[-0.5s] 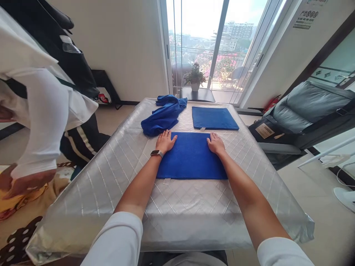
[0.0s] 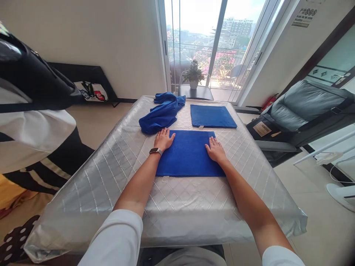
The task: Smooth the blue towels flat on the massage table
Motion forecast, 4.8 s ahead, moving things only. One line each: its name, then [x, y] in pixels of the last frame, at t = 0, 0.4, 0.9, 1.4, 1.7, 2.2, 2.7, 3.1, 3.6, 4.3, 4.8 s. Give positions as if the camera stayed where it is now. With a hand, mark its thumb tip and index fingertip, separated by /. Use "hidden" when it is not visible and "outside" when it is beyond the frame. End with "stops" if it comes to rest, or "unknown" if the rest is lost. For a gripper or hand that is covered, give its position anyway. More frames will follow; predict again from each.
left hand: [175, 134]/[168, 129] [173, 133]/[168, 127] [211, 145]/[208, 139] [174, 143]/[167, 137] [174, 144]/[167, 138] [175, 146]/[166, 139] [171, 144]/[162, 137] [210, 159]/[208, 148] [191, 156]/[185, 146] [177, 159]/[170, 149] [176, 158]/[171, 148]

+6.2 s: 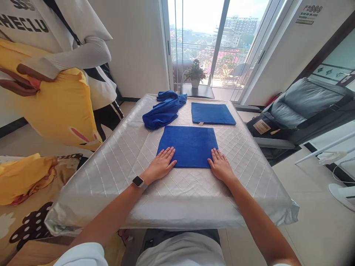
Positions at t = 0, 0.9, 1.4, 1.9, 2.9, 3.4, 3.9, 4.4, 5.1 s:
left hand: [175, 161]/[175, 150] [176, 163]/[175, 151] [203, 156]/[202, 146] [196, 145]/[191, 137] [176, 142]/[168, 135] [176, 141]/[166, 133] [211, 133]/[207, 129] [178, 130]/[173, 126] [175, 130]/[169, 126]
right hand: [208, 160]/[211, 150] [206, 144]/[209, 138] [206, 145]/[209, 138] [206, 144]/[209, 138] [206, 132]/[208, 128] [206, 133]/[208, 128] [207, 133]/[208, 128] [206, 133]/[208, 128] [207, 139]/[210, 133]

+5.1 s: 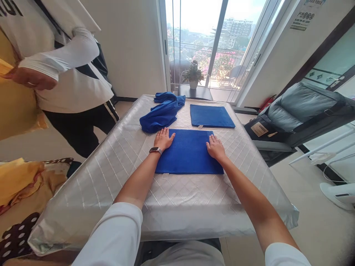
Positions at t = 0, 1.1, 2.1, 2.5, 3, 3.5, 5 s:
left hand: [175, 134]/[168, 129] [197, 143]/[192, 137] [176, 145]/[170, 138] [184, 147]/[178, 137] [207, 159]/[203, 148] [176, 162]/[169, 151] [211, 166]/[207, 155]
right hand: [208, 143]/[210, 136] [206, 144]/[210, 138] [207, 153]/[211, 146] [207, 153]/[209, 146] [207, 154]/[210, 146] [208, 153]/[210, 146] [209, 168]/[212, 158]

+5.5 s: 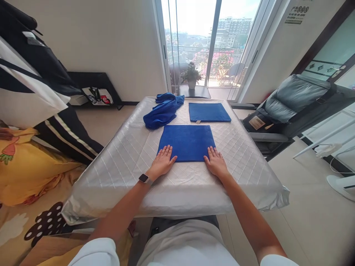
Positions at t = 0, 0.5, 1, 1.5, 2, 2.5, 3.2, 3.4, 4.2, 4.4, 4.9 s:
left hand: [176, 157]/[172, 148] [174, 159]/[170, 148] [175, 159]/[169, 149] [174, 159]/[169, 149] [197, 150]/[195, 142] [194, 144]/[191, 137] [169, 137]/[163, 133] stops
right hand: [205, 156]/[208, 148] [205, 156]/[209, 148] [206, 154]/[209, 146] [204, 143]/[207, 138] stops

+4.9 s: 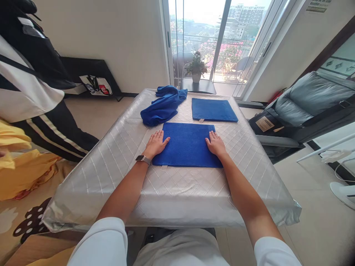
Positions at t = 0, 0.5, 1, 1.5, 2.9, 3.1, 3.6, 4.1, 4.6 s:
right hand: [207, 138]/[210, 132] [207, 138]/[210, 132] [208, 140]/[209, 133] [207, 138]/[210, 132] [206, 131]/[210, 125] stops

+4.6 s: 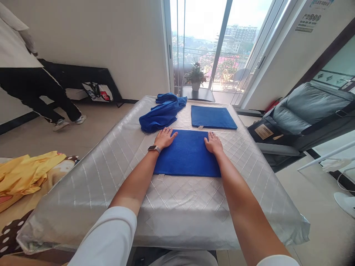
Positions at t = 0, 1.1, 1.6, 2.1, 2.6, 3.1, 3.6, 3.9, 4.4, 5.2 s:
left hand: [176, 133]/[172, 129] [177, 134]/[173, 129] [181, 130]/[173, 126] [213, 138]/[211, 133] [200, 136]/[196, 131] [175, 133]/[172, 128] [175, 133]/[171, 128] [175, 131]/[169, 126] [212, 145]/[209, 139] [170, 146]/[165, 138]
right hand: [205, 137]/[208, 132] [204, 136]/[208, 131] [204, 136]/[208, 131] [205, 139]/[207, 132] [204, 136]/[207, 131] [204, 136]/[208, 131] [207, 137]/[209, 131] [205, 144]/[208, 138] stops

